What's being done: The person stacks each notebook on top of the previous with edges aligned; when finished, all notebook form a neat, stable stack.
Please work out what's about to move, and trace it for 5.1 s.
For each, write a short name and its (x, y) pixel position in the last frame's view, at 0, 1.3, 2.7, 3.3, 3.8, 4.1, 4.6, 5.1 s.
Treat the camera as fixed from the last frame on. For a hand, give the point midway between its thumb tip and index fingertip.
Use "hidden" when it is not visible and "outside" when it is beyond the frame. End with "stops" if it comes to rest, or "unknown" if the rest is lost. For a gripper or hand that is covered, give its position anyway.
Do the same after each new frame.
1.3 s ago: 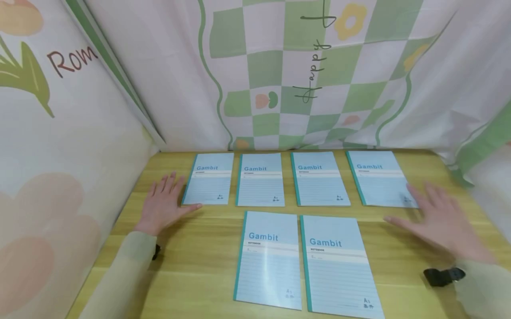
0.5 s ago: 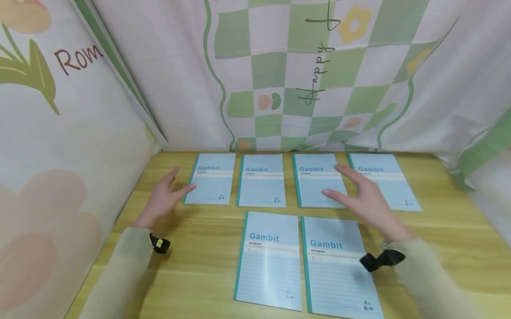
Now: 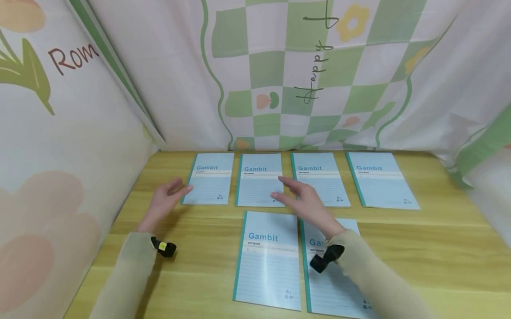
light blue Gambit notebook: (210, 178) (210, 178) (209, 174) (222, 176) (240, 178) (251, 179) (269, 179) (286, 178)
left hand: (196, 182) (195, 184) (201, 190) (214, 192) (230, 195) (240, 197) (254, 199) (271, 197)
right hand: (286, 185) (236, 192) (242, 191) (256, 191) (274, 192) (286, 193) (305, 196) (322, 196)

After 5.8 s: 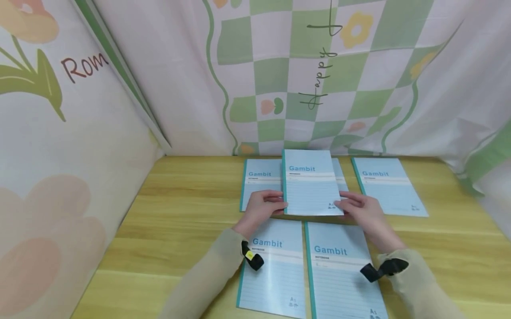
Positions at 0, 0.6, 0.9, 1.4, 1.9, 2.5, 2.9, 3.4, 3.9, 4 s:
light blue Gambit notebook: (311, 181) (326, 181) (329, 180) (326, 182) stops
left hand: (297, 199) (312, 197) (316, 194) (314, 195) (313, 196) (313, 197) (313, 198) (314, 198) (306, 184) (295, 182)
right hand: (348, 196) (363, 194) (366, 192) (363, 192) (359, 195) (358, 197) (358, 197) (358, 198) (358, 189) (355, 187)

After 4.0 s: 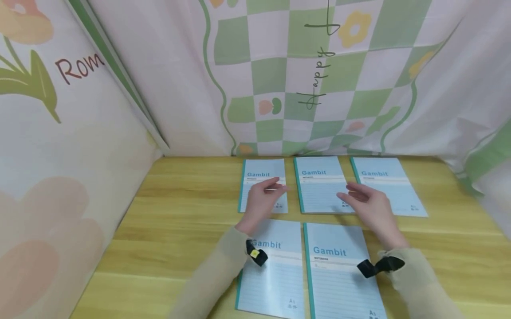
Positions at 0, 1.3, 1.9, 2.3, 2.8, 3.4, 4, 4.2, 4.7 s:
left hand: (293, 182) (246, 196) (249, 199) (249, 199) (251, 195) (257, 202) stops
right hand: (354, 187) (302, 200) (297, 204) stops

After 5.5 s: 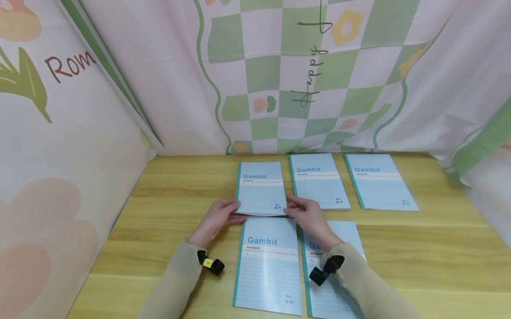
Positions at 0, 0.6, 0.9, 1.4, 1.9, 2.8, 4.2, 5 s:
light blue Gambit notebook: (261, 188) (262, 188) (262, 185) (269, 183) (278, 185) (292, 190) (320, 175) (321, 177)
left hand: (252, 203) (249, 203) (248, 200) (255, 200) (264, 204) (277, 207) (306, 194) (309, 196)
right hand: (297, 201) (297, 202) (297, 201) (305, 201) (315, 200) (329, 206) (359, 191) (359, 187)

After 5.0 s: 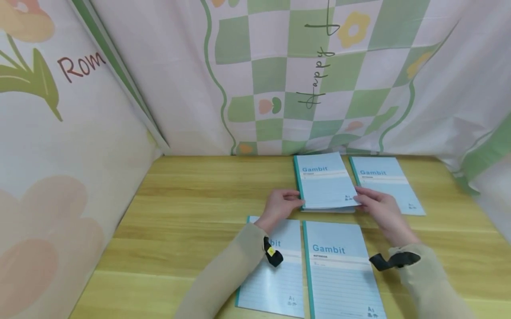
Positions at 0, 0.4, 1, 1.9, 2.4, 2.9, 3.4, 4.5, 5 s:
left hand: (313, 197) (313, 198) (312, 197) (312, 197) (311, 197) (300, 189) (277, 189) (257, 224) (255, 233)
right hand: (365, 190) (363, 192) (361, 194) (358, 195) (358, 196) (365, 190) (354, 197) (320, 230) (313, 240)

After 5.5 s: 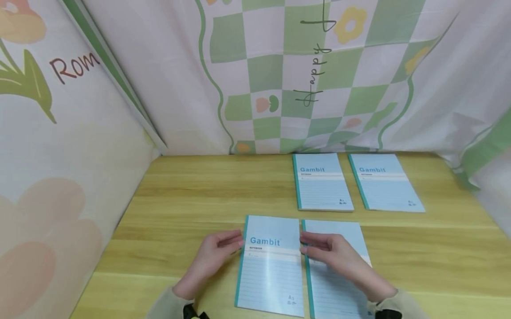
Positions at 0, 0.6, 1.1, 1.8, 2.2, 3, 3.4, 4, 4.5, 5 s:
light blue Gambit notebook: (271, 261) (271, 261) (271, 261) (274, 262) (274, 263) (274, 244) (270, 232) (273, 226) (281, 221) (290, 212)
left hand: (253, 235) (253, 233) (251, 230) (260, 235) (264, 240) (261, 223) (257, 214) (260, 209) (263, 211) (274, 228)
right hand: (311, 240) (311, 239) (311, 239) (311, 239) (311, 239) (312, 248) (312, 249) (315, 241) (322, 233) (331, 227)

